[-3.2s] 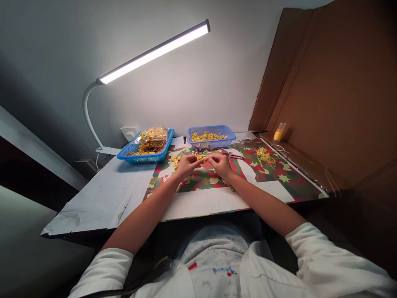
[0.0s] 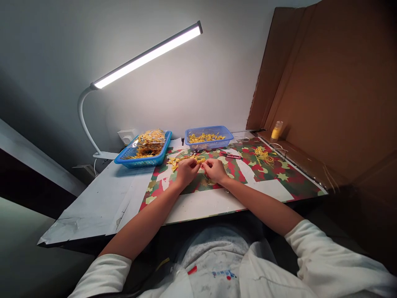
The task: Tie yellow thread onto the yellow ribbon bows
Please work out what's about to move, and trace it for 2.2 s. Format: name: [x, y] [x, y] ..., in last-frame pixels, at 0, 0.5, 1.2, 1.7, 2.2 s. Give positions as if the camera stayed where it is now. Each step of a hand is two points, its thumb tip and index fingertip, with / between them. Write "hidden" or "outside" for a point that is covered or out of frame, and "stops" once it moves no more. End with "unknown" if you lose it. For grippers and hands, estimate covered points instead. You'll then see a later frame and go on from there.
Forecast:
right hand: [203, 164]/[204, 170] [202, 163]/[204, 169] [200, 167]/[200, 168] [203, 168]/[202, 159] [200, 169]/[207, 167]

